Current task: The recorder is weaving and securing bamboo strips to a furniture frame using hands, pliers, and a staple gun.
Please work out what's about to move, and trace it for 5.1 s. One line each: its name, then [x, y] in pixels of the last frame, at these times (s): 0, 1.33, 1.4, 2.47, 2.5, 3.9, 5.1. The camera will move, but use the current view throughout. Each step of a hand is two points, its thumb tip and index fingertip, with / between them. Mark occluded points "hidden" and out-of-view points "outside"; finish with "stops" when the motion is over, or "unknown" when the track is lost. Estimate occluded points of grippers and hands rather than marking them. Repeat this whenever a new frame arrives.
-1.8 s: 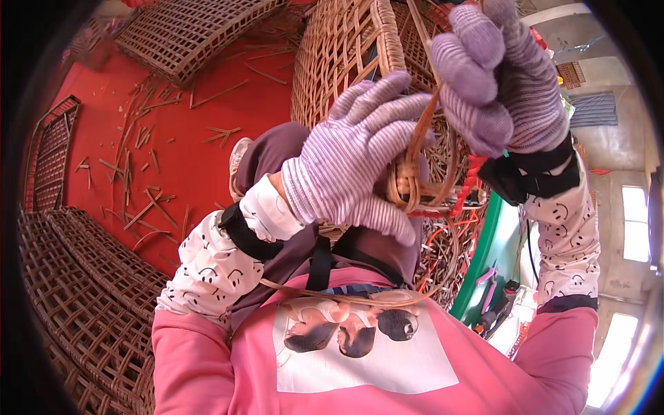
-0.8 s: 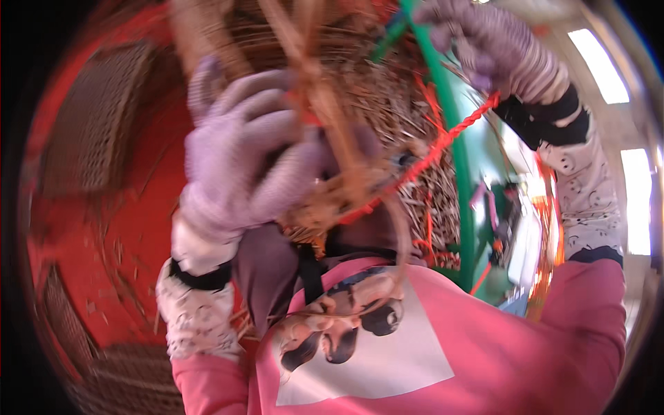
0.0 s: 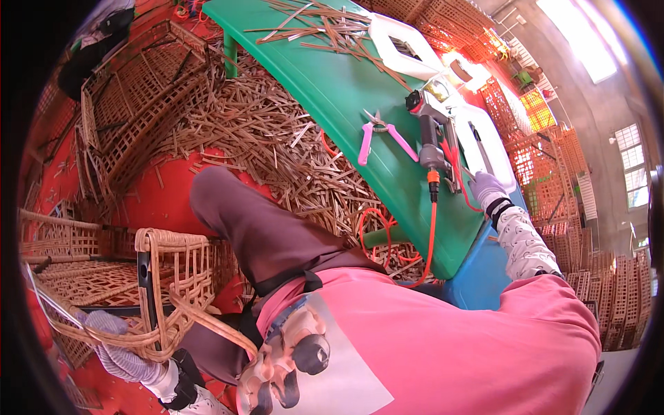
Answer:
woven wicker furniture frame: [119, 280] [119, 260] [120, 264] [124, 267] [124, 268] [124, 266] [108, 258]
gray pneumatic staple gun: [433, 130] [350, 89] [288, 97] [142, 205] [142, 211] [182, 253] [440, 140]
flat tool with red twisted cord: [455, 171] hidden hidden hidden hidden hidden [378, 97]
bamboo strip: [57, 306] [83, 288] [85, 287] [80, 274] [81, 275] [89, 277] [239, 345]
left hand: [118, 337]/[94, 322] [117, 294]/[120, 290] [118, 293]/[120, 288] [117, 292]/[112, 295] [117, 291]/[111, 295] [117, 285]/[113, 284] [136, 311]/[127, 292]
right hand: [472, 180]/[481, 180] [422, 151]/[392, 99] [381, 180]/[342, 104] [282, 324]/[254, 240] [283, 328]/[255, 247] [282, 313]/[263, 291] [428, 159]/[443, 146]

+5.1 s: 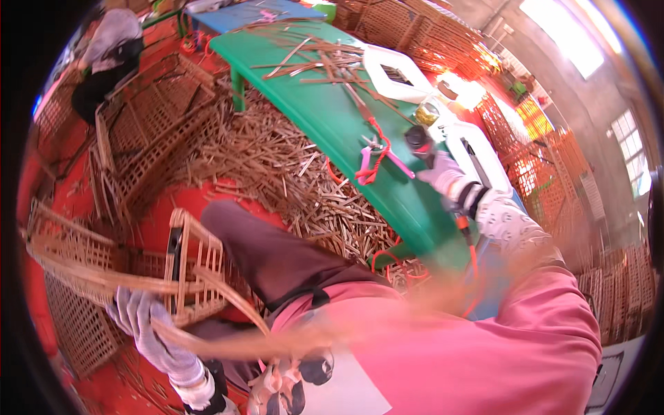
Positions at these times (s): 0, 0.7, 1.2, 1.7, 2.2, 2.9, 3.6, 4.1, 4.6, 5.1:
woven wicker furniture frame: [124, 272] [119, 265] [122, 275] [120, 273] [167, 340] stops
gray pneumatic staple gun: [427, 154] [399, 164] stops
pink-handled cutting pliers: [380, 158] [380, 158] [378, 175] [387, 186] [320, 139] [216, 258] [155, 218] [160, 256] [165, 266] [169, 274]
bamboo strip: [249, 344] [276, 317] [274, 318] [262, 323] [255, 293] [196, 317] [96, 301] [88, 343] [128, 361] [125, 344]
left hand: [153, 309]/[146, 293] [173, 314]/[153, 296] [174, 316]/[156, 298] [176, 319]/[152, 298] [223, 333]/[164, 300] [309, 346]/[287, 317] [125, 320]/[102, 301] [108, 358]/[93, 329] [87, 352]/[92, 341] [76, 334]/[86, 324]
right hand: [419, 173]/[432, 159] [362, 154]/[382, 152] [369, 201]/[371, 161] [383, 177]/[380, 166] [334, 68]/[306, 82] [262, 268]/[230, 279] [166, 192]/[139, 202] [172, 221]/[138, 246] [172, 235]/[145, 243] [179, 240]/[163, 247]

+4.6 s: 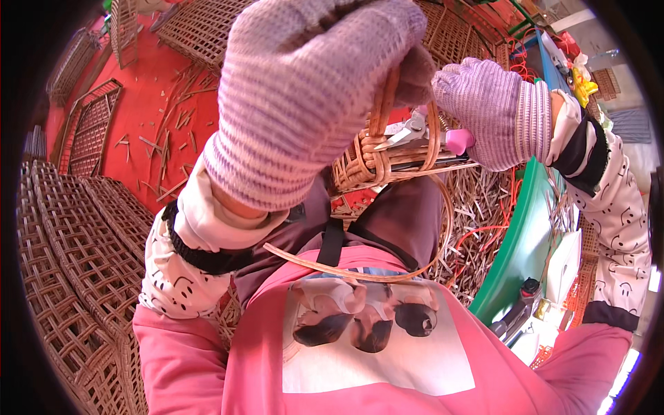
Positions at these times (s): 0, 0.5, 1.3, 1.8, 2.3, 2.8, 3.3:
woven wicker furniture frame: [358, 156] [358, 156] [358, 156] [358, 156] [358, 156] [358, 156] [328, 45]
pink-handled cutting pliers: [431, 130] [431, 139] [467, 130] [557, 139] hidden hidden hidden
bamboo strip: [384, 99] [372, 86] [383, 83] [384, 57] [274, 12] hidden hidden
left hand: [402, 12]/[401, 28] outside/[387, 15] [390, 0]/[393, 15] [396, 108]/[374, 90] [271, 87]/[280, 106] [378, 154]/[370, 110] [312, 80]/[317, 87]
right hand: [466, 136]/[444, 101] [474, 152]/[456, 128] [506, 159]/[504, 146] [548, 163]/[552, 131] [523, 322]/[539, 323] [440, 177]/[464, 126] [344, 141]/[348, 107]

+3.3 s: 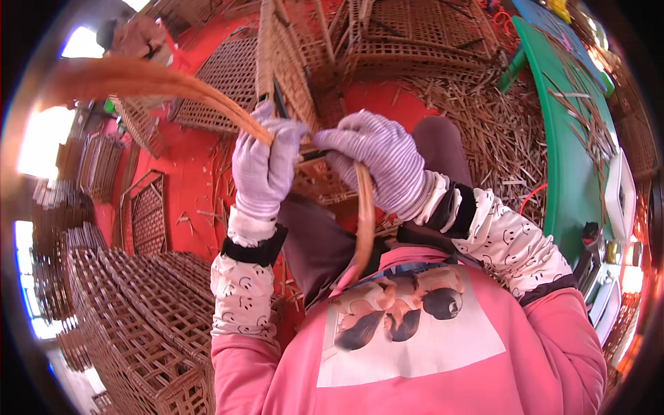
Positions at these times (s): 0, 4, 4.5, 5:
woven wicker furniture frame: [290, 104] [313, 135] [309, 141] [321, 72]
right hand: [338, 164]/[327, 139] [392, 158]/[376, 171] [382, 169]/[374, 173] [389, 156]/[396, 152]

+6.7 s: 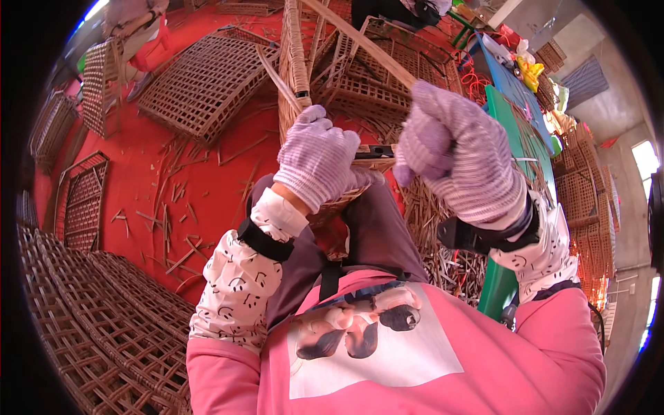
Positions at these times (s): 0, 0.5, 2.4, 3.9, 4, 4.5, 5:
woven wicker furniture frame: [301, 93] [311, 94] [334, 78] [321, 128] [321, 129] [322, 136] [320, 79]
bamboo strip: [379, 54] [346, 79] hidden [344, 52] [344, 53] [352, 127] [360, 164]
left hand: [370, 178]/[341, 151] [371, 180]/[344, 155] [376, 151]/[366, 101] [355, 205]/[353, 192] [356, 205]/[352, 192] [352, 219]/[361, 186] [386, 206]/[392, 185]
right hand: [422, 80]/[443, 146] [333, 68]/[335, 93] [379, 147]/[374, 137] [368, 155]/[367, 142] [367, 155]/[367, 141] [365, 156]/[366, 148] [361, 155]/[360, 151]

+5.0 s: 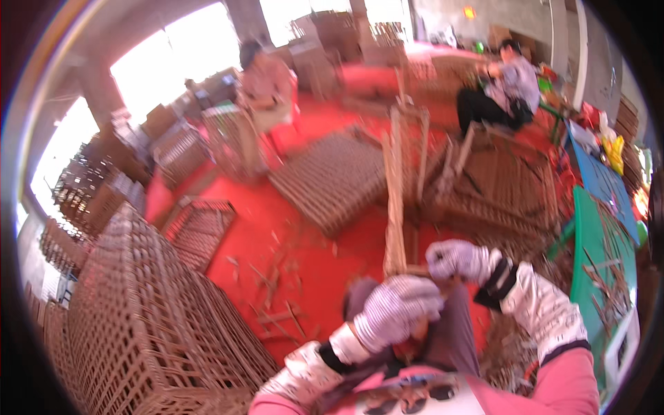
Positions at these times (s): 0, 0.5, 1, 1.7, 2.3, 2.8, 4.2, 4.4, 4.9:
woven wicker furniture frame: [405, 207] [405, 226] [400, 248] [398, 245] [399, 244] [400, 243] [414, 241] [419, 244] [411, 231]
bamboo strip: [414, 282] [396, 332] [419, 292] [414, 292] [416, 293] [417, 289] [485, 233] [475, 221] [457, 214]
left hand: [431, 314]/[438, 300] [367, 301]/[373, 273] [414, 304]/[412, 287] [415, 307]/[410, 284] [416, 308]/[411, 287] [413, 299]/[411, 280] [504, 82]/[515, 93] [514, 139]/[506, 133] [436, 281]/[417, 261]

